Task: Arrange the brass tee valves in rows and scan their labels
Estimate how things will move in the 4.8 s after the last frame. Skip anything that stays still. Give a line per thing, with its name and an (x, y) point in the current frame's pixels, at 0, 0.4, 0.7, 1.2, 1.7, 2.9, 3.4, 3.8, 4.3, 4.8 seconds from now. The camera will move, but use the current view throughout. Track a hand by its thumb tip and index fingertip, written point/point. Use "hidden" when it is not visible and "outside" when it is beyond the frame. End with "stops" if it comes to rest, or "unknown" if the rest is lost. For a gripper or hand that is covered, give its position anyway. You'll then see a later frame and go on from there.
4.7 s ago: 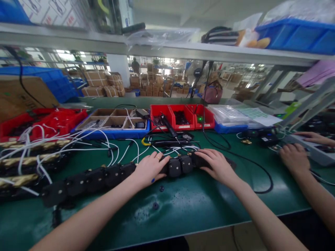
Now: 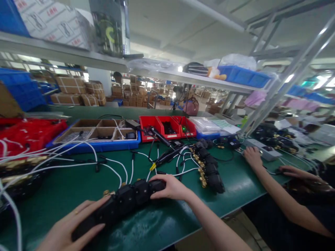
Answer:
second row of black-bodied brass tee valves: (121, 203) (163, 193) (170, 192) (174, 193) (200, 184) (204, 166) (218, 170) (212, 168) stops
black electric screwdriver with yellow hook: (169, 156) (169, 156) (169, 156) (169, 156) (169, 156) (169, 156) (169, 156) (170, 155) (156, 161) (143, 162)
left hand: (100, 220)/(106, 200) (160, 225)/(162, 194) (180, 240)/(171, 187) (173, 223)/(173, 171) (202, 205)/(199, 165) unknown
right hand: (150, 201)/(147, 186) (179, 191)/(174, 178) (185, 183)/(179, 171) (195, 159)/(193, 152) (204, 204)/(214, 189) (212, 180)/(227, 171) (234, 180)/(243, 180) unknown

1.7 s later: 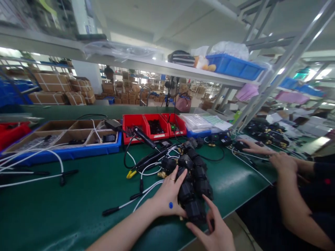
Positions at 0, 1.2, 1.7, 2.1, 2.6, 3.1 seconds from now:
second row of black-bodied brass tee valves: (187, 192) (194, 168) (209, 172) (203, 171) stops
black electric screwdriver with yellow hook: (148, 160) (148, 160) (148, 160) (152, 160) (135, 170) (107, 177)
right hand: (190, 218)/(203, 196) (201, 185)/(219, 174) (225, 185)/(235, 184) unknown

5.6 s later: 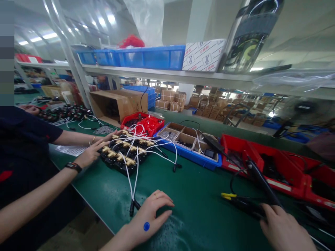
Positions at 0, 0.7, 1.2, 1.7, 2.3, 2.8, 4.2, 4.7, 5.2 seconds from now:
black electric screwdriver with yellow hook: (254, 208) (260, 215) stops
row of five brass tee valves with white cables: (118, 160) (118, 160) (118, 160) (118, 160) (144, 179) (144, 178) outside outside outside
left hand: (170, 211)/(175, 209) (127, 203)/(131, 203) (120, 197)/(124, 194) (122, 178)/(118, 168) (130, 179)/(127, 163) (128, 182)/(136, 162) outside/(177, 212) outside/(208, 231) (196, 222)/(196, 214)
right hand: (260, 214)/(256, 209) (167, 202)/(169, 192) (180, 197)/(182, 192) (167, 207)/(170, 194) (161, 194)/(167, 182) (160, 194)/(166, 174) outside/(224, 240) outside outside

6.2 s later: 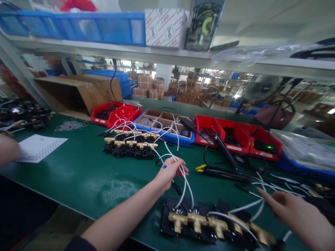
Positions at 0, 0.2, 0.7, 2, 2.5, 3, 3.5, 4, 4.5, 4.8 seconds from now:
pair of brass tee valves with white cables: (147, 150) (147, 150) (147, 150) (147, 150) (143, 152) (141, 163) (134, 196) (149, 207) (149, 206) (148, 204)
left hand: (184, 158)/(184, 163) (193, 163)/(189, 165) (187, 220)/(190, 189) (121, 154)/(118, 147) (126, 151)/(127, 144) (125, 149)/(125, 141) (138, 213)/(140, 187) (150, 221)/(155, 196) (149, 202)/(150, 204) (145, 198)/(145, 202)
right hand: (248, 182)/(260, 196) (209, 164)/(209, 167) (234, 162)/(233, 168) (177, 167)/(177, 155) (141, 153)/(142, 147) (137, 166)/(141, 162) (133, 205)/(135, 192) (170, 203)/(167, 195) (169, 208)/(167, 205) (168, 200)/(166, 201)

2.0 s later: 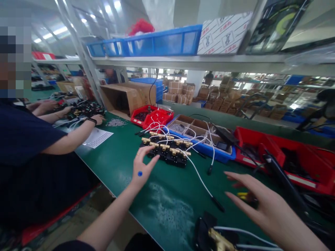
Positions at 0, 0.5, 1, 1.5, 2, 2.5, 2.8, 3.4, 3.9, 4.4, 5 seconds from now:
pair of brass tee valves with white cables: (179, 158) (174, 156) (173, 167) (167, 200) (184, 219) (184, 217) (182, 214) (184, 214) (188, 216) (189, 212) (189, 212)
left hand: (158, 155)/(155, 147) (159, 151)/(159, 145) (159, 150)/(158, 142) (170, 220)/(173, 193) (184, 235)/(189, 208) (184, 214)/(185, 217) (181, 208)/(180, 212) (182, 204)/(177, 213) (209, 221)/(207, 215) (209, 207)/(208, 196) (230, 213)/(230, 219)
right hand: (218, 184)/(217, 169) (173, 157)/(173, 151) (169, 170)/(172, 166) (165, 210)/(167, 196) (210, 226)/(205, 214) (207, 230)/(204, 225) (204, 219)/(202, 219) (207, 205)/(205, 205) (282, 237)/(287, 249) outside (257, 233)/(251, 223)

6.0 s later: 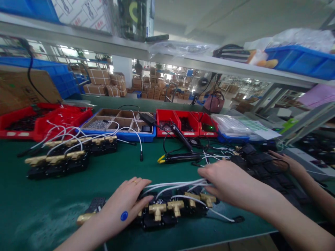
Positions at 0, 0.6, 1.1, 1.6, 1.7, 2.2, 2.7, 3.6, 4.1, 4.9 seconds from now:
black electric screwdriver with yellow hook: (181, 158) (181, 158) (181, 158) (197, 160) (202, 161) (202, 161) (202, 161) (202, 161) (202, 161) (196, 159)
row of three brass tee valves with white cables: (57, 165) (57, 165) (57, 165) (57, 165) (57, 165) (69, 170) (75, 174) (157, 172) (172, 176) (175, 177)
left hand: (151, 196)/(153, 186) (193, 209)/(190, 199) (195, 226)/(189, 200) (47, 183)/(39, 175) (36, 181)/(20, 174) (52, 177)/(44, 170) (58, 181)/(55, 170) (139, 174)/(140, 164) (154, 179)/(155, 169) (155, 181)/(156, 168)
right hand: (206, 184)/(205, 183) (206, 204)/(201, 200) (191, 163)/(184, 156) unknown

